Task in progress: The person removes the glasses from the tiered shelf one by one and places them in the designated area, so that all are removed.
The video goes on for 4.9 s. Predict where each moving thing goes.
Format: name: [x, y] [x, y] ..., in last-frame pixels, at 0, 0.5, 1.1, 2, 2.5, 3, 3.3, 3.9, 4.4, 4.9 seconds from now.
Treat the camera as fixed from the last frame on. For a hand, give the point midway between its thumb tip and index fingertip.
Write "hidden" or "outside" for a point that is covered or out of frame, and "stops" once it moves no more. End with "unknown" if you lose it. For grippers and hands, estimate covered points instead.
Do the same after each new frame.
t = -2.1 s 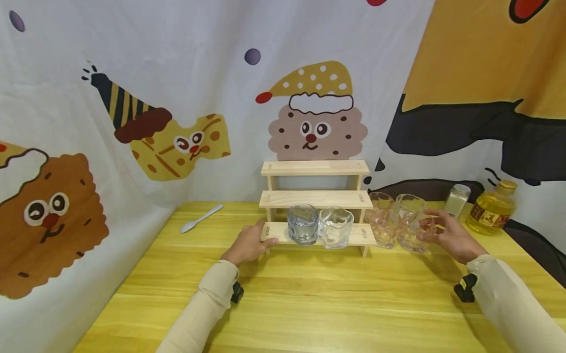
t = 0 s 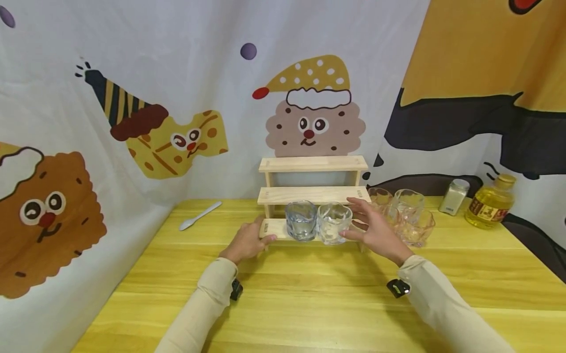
clear glass: [334, 224] [334, 224] [335, 225] [372, 238] [392, 245] stops
right hand: [345, 215] [334, 215] [335, 216] [373, 228] [394, 235] [394, 241] [395, 243] [394, 242] [394, 230] [353, 223]

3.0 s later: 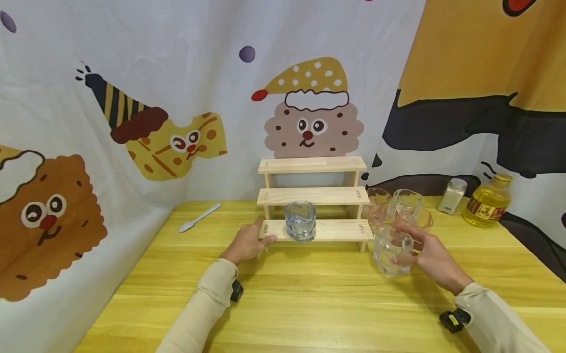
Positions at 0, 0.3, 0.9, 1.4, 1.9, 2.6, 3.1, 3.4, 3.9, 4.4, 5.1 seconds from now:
blue-gray tinted glass: [301, 222] [301, 222] [301, 222] [301, 222] [301, 222] [301, 222] [300, 220] [301, 221] [314, 234] [341, 244] [374, 262]
right hand: [393, 240] [394, 243] [393, 242] [393, 229] [352, 223] [308, 220] [300, 216] [300, 216] [312, 228] [340, 240] [371, 257]

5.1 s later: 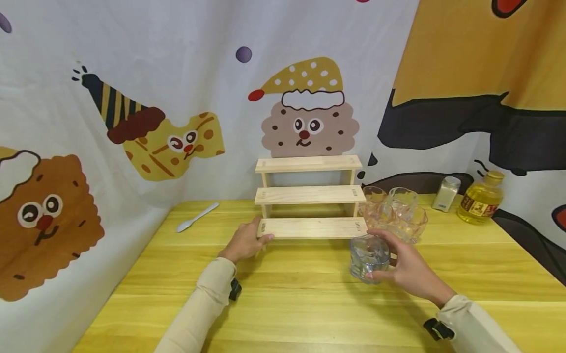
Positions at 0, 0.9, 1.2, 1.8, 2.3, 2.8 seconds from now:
blue-gray tinted glass: [370, 259] [417, 273] [435, 268] [437, 252] [432, 248] [429, 249]
right hand: [367, 254] [414, 267] [431, 262] [436, 246] [432, 244] [429, 245]

